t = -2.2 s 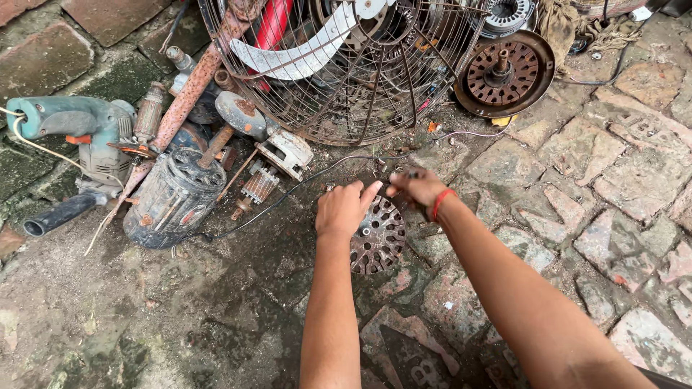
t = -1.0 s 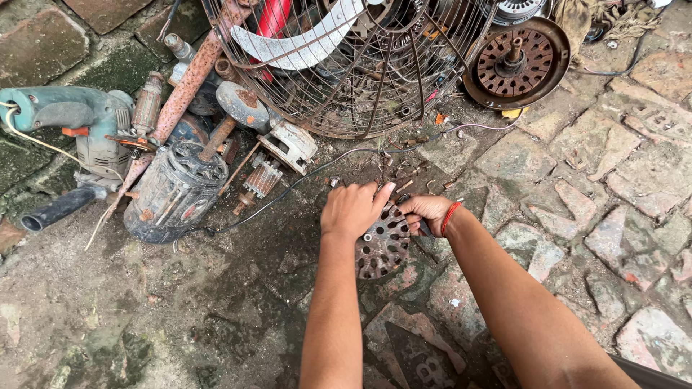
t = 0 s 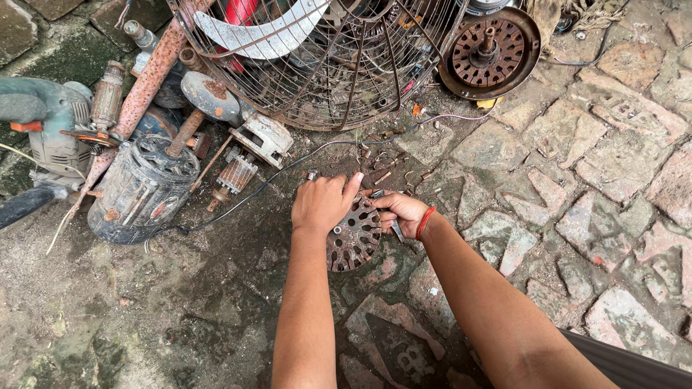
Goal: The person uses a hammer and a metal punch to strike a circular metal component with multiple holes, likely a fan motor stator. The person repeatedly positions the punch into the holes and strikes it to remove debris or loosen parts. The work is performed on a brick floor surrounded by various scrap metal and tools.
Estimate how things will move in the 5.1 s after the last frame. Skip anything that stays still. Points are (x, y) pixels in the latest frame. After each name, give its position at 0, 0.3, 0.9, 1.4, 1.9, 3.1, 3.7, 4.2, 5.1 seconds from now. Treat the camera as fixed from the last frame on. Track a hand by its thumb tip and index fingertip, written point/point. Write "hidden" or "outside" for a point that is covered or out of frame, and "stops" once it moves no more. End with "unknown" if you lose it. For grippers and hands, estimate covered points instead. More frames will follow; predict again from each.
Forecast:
dark metal hand tool (punch or pliers): (389, 213) (387, 216) (390, 214) (400, 179) (393, 203) (404, 192) (400, 189) (407, 186) (404, 195)
right hand: (371, 203)/(362, 195) (369, 199)/(372, 203) (370, 204)/(369, 203) (378, 188)/(381, 182) (371, 203)/(368, 195) (373, 193)/(378, 191) (369, 197)/(381, 185) (376, 195)/(386, 199) (366, 192)/(377, 195)

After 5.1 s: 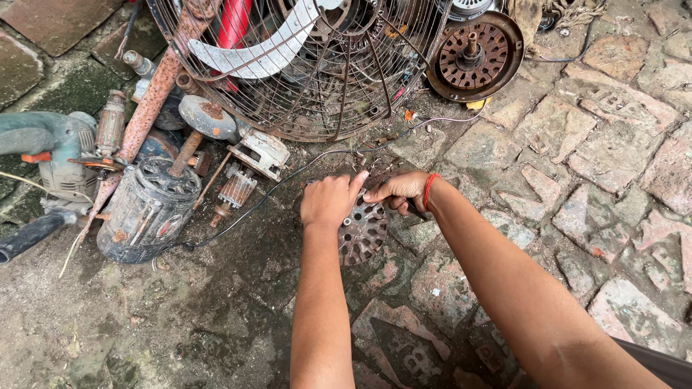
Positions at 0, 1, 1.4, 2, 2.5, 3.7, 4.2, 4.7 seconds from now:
rusty perforated round stator: (354, 228) (346, 195) (367, 205) (367, 206) (367, 186) (376, 184) stops
dark metal hand tool (punch or pliers): (402, 199) (369, 173) (394, 152) (407, 163) (427, 105) (419, 145) (427, 146) (425, 150)
left hand: (364, 174)/(346, 192) (301, 149)/(310, 160) (333, 178)/(327, 170) (386, 190)/(378, 178) (363, 164)/(358, 163) (384, 175)/(380, 172) stops
right hand: (365, 197)/(376, 200) (360, 217)/(366, 194) (381, 171)/(383, 165) (404, 177)/(410, 175) (440, 129)/(437, 104) (404, 153)/(417, 160) (417, 164)/(416, 154) (414, 169)/(414, 160)

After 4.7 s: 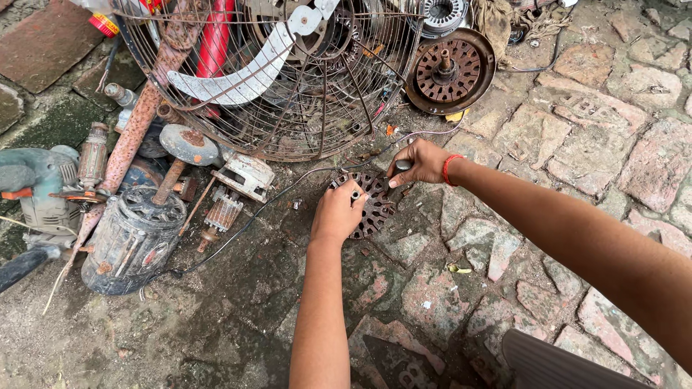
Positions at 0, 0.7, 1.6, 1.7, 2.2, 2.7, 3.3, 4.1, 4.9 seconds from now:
dark metal hand tool (punch or pliers): (401, 168) (389, 177) (394, 161) (396, 161) (395, 172) (392, 178) (383, 185) (389, 170) (380, 184)
right hand: (392, 187)/(391, 178) (384, 200)/(387, 186) (380, 180)/(384, 169) (382, 181)/(388, 170) (384, 192)/(386, 181) (384, 198)/(386, 185) (378, 198)/(382, 181) (381, 188)/(388, 174) (378, 199)/(381, 181)

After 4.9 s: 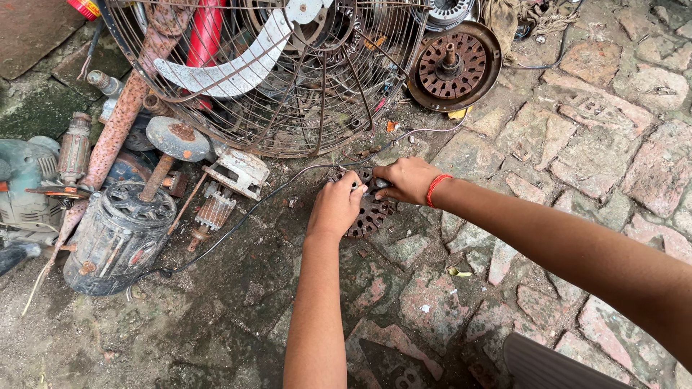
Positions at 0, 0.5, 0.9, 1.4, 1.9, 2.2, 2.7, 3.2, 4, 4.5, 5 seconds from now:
dark metal hand tool (punch or pliers): (379, 183) (385, 183) (388, 167) (387, 177) (379, 187) (381, 186) (390, 166) (391, 172) (376, 186) (384, 190) (395, 171)
right hand: (377, 198)/(380, 179) (378, 197)/(386, 183) (380, 186)/(390, 169) (379, 196)/(388, 181) (377, 201)/(378, 181) (380, 200)/(380, 181) (376, 184)/(392, 172) (383, 190)/(391, 175) (379, 202)/(380, 183) (385, 197)/(388, 185) (382, 186)/(392, 175)

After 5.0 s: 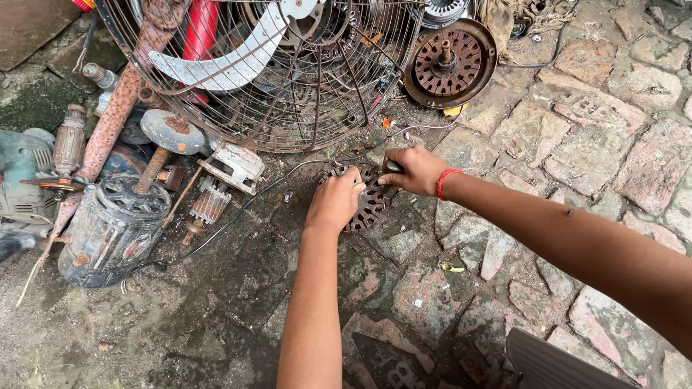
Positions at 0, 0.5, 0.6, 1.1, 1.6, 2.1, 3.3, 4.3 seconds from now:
dark metal hand tool (punch or pliers): (393, 168) (386, 173) (385, 175) (383, 182) (379, 168) (389, 170) (381, 178) (372, 180)
right hand: (380, 182)/(390, 172) (376, 189)/(388, 174) (376, 190)/(386, 175) (377, 198)/(384, 181) (368, 181)/(378, 170) (377, 186)/(386, 173) (377, 193)/(381, 180) (375, 192)/(378, 179)

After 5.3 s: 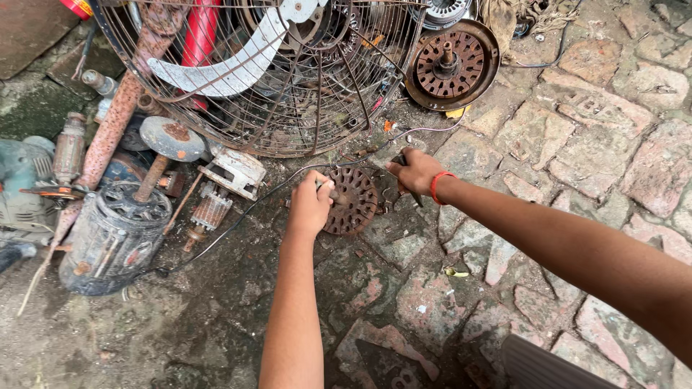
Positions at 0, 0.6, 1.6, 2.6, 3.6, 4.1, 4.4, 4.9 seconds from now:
rusty perforated round stator: (345, 201) (350, 210) (357, 219) stops
dark metal hand tool (punch or pliers): (408, 177) (397, 172) (386, 175) (379, 192) (388, 178) (378, 198) (380, 198) (384, 171)
left hand: (330, 185)/(328, 186) (351, 192)/(342, 191) (371, 205)/(363, 193) (364, 206)/(357, 203) (364, 209)/(356, 202) (365, 209)/(358, 205) (365, 206)/(356, 197) (362, 217)/(349, 207)
right hand: (386, 165)/(399, 174) (380, 160)/(398, 165) (381, 191)/(383, 180) (376, 209)/(374, 195) (383, 195)/(388, 180) (378, 213)/(377, 196) (377, 212)/(379, 200) (379, 187)/(383, 170)

